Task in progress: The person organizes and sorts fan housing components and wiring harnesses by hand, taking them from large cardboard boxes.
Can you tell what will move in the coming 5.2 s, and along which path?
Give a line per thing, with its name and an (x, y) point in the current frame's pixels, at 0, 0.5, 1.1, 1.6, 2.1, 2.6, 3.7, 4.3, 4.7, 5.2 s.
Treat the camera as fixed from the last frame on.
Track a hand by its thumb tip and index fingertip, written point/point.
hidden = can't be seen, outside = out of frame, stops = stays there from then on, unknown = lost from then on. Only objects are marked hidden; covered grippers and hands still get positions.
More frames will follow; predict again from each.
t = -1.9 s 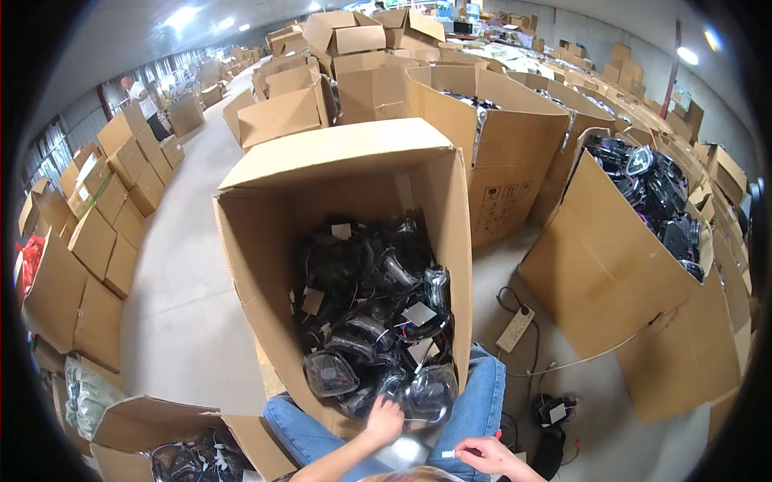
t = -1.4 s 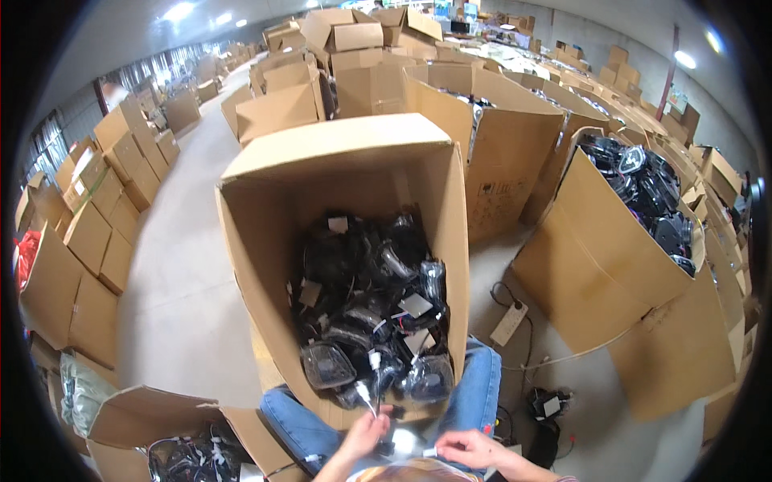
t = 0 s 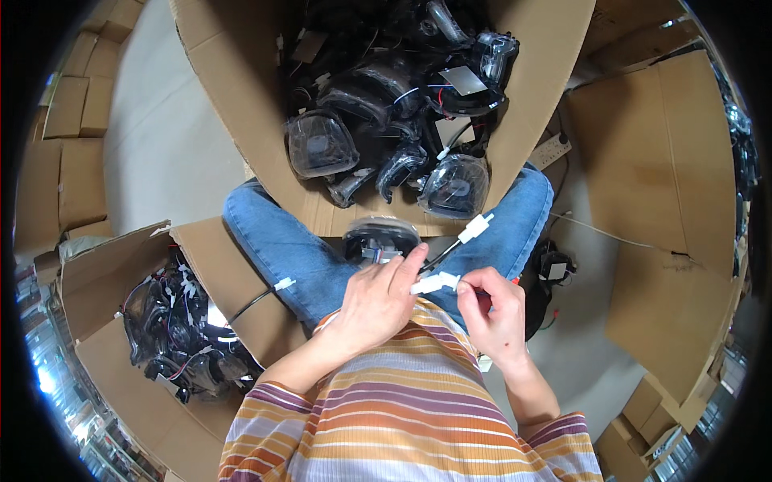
black lamp housing with wires: (380, 242) (369, 239) (382, 263) (381, 260) (281, 315) (186, 316) stops
black lamp housing with wires: (455, 186) (455, 186) (455, 186) (455, 186) (455, 186) (455, 186) (462, 204) (409, 249) (441, 250) (420, 243)
white test connector with wires: (449, 281) (439, 296) (486, 335) (475, 333) (501, 318) (482, 317) (494, 305) (483, 340) (482, 329) (469, 308)
left hand: (407, 286)/(421, 244) (413, 285)/(427, 245) (405, 317)/(417, 305) (395, 324)/(411, 314) (192, 418)/(189, 385) (344, 257)/(341, 231) (468, 208)/(459, 213) (446, 291)/(452, 294) (441, 314)/(459, 303) (425, 301)/(448, 281)
right hand: (460, 288)/(465, 289) (456, 303)/(455, 303) (495, 333)/(493, 336) (491, 339)/(493, 340) (511, 322)/(514, 329) (495, 321)/(495, 326) (506, 307)/(506, 314) (495, 344)/(498, 347) (490, 335)/(488, 349) (476, 318)/(476, 322)

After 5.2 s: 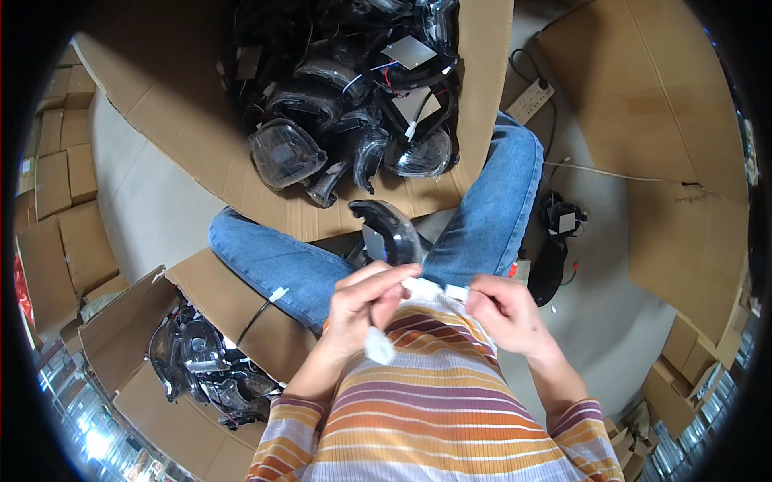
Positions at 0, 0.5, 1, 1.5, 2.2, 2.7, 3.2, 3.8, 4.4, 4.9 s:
black lamp housing with wires: (386, 235) (382, 241) (393, 247) (394, 233) (357, 225) (374, 234) (363, 229) (180, 397) (203, 345) (203, 345)
black lamp housing with wires: (411, 61) (411, 61) (411, 61) (411, 61) (411, 61) (411, 61) (411, 61) (407, 59) (403, 57) (390, 94)
white test connector with wires: (456, 293) (448, 299) (488, 323) (480, 331) (469, 309) (461, 320) (448, 315) (466, 302) (465, 311) (467, 294)
left hand: (406, 295)/(423, 270) (408, 294)/(422, 272) (405, 302)/(421, 285) (400, 309)/(415, 301) (380, 307)/(394, 293) (376, 311)/(386, 295) (373, 306)/(383, 297) (147, 455)/(136, 446) (391, 77)/(375, 65) (341, 102)/(347, 99)
right hand: (464, 303)/(466, 307) (464, 304)/(467, 315) (502, 323)/(506, 328) (495, 331)/(499, 336) (483, 315)/(484, 320) (476, 325)/(477, 333) (463, 316)/(464, 322) (484, 298)/(482, 291) (482, 311)/(482, 304) (484, 295)/(483, 289)

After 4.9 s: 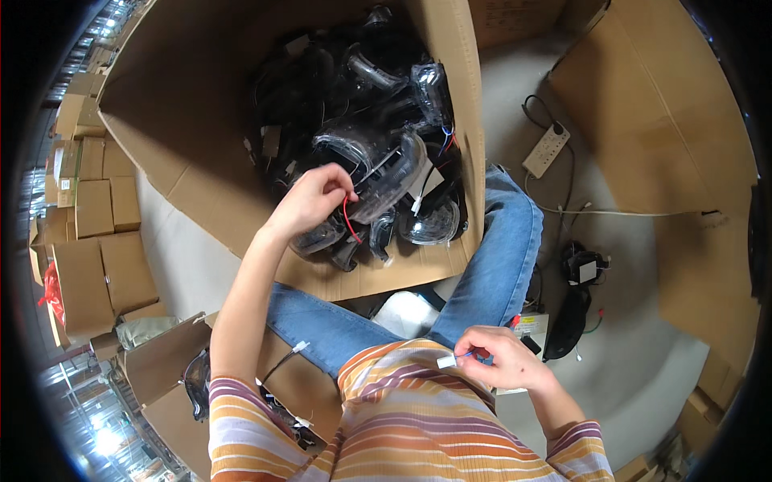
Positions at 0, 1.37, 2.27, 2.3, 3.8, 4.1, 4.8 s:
black lamp housing with wires: (388, 178) (421, 276) (393, 309) (392, 312) (385, 301) (387, 300) (210, 394)
white test connector with wires: (446, 361) (446, 376) (414, 368) (415, 370) (429, 385) (434, 365) (443, 359)
left hand: (345, 191)/(350, 188) (422, 269)/(420, 271) (404, 366)/(424, 347) (404, 370)/(425, 352) (378, 363)/(383, 359) (384, 360)/(389, 355) (198, 412)/(183, 395)
right hand: (462, 363)/(462, 357) (461, 377)/(461, 372) (431, 371)/(432, 365) (431, 372)/(432, 366) (444, 385)/(447, 382) (447, 369)/(452, 367) (457, 362)/(458, 359)

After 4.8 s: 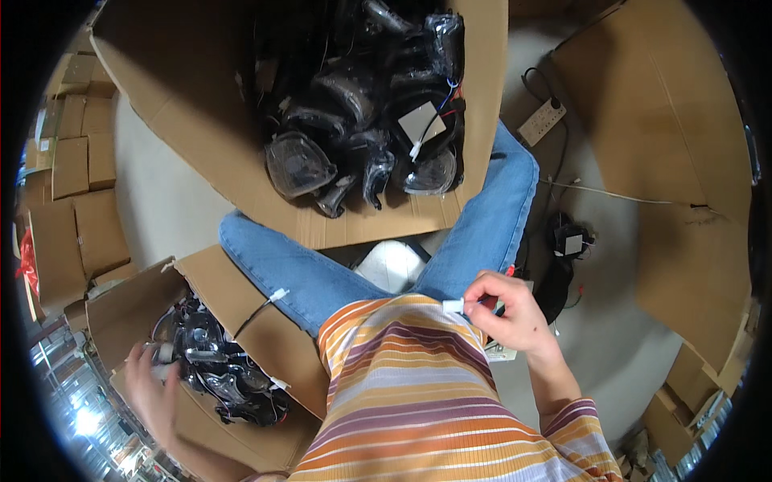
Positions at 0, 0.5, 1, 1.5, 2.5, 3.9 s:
black lamp housing with wires: (181, 353) (170, 326) stops
black lamp housing with wires: (423, 125) (437, 131) (419, 132) (401, 214) (316, 238) (335, 223)
white test connector with wires: (454, 306) (475, 295) (441, 288) (442, 294) (408, 345) (394, 302)
left hand: (168, 374)/(151, 353) (431, 122)/(429, 120) (446, 125)/(441, 116) (396, 216)/(392, 204) (322, 266)/(332, 257) (353, 289)/(368, 236)
right hand: (468, 309)/(470, 306) (489, 301)/(490, 297) (458, 292)/(459, 290) (458, 297)/(459, 294) (427, 346)/(427, 342) (411, 303)/(416, 300)

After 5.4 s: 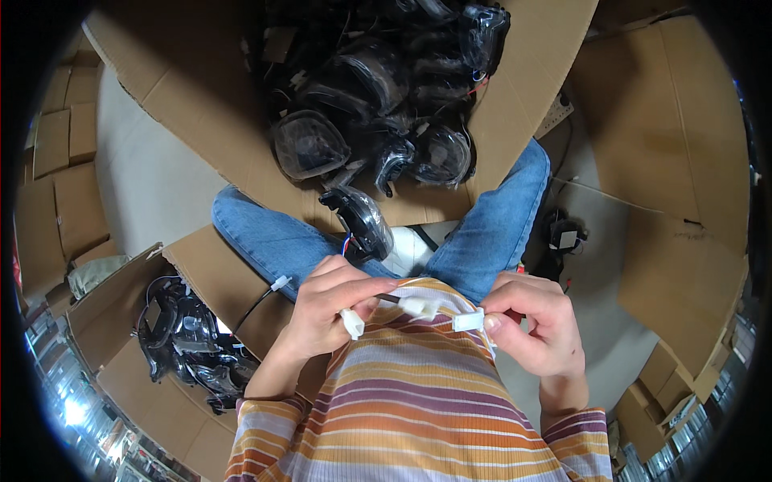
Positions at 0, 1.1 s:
black lamp housing with wires: (359, 222) (309, 282)
white test connector with wires: (468, 322) (507, 298)
left hand: (377, 305)/(392, 285) (204, 389)/(195, 367)
right hand: (482, 324)/(482, 322) (512, 302)/(513, 304)

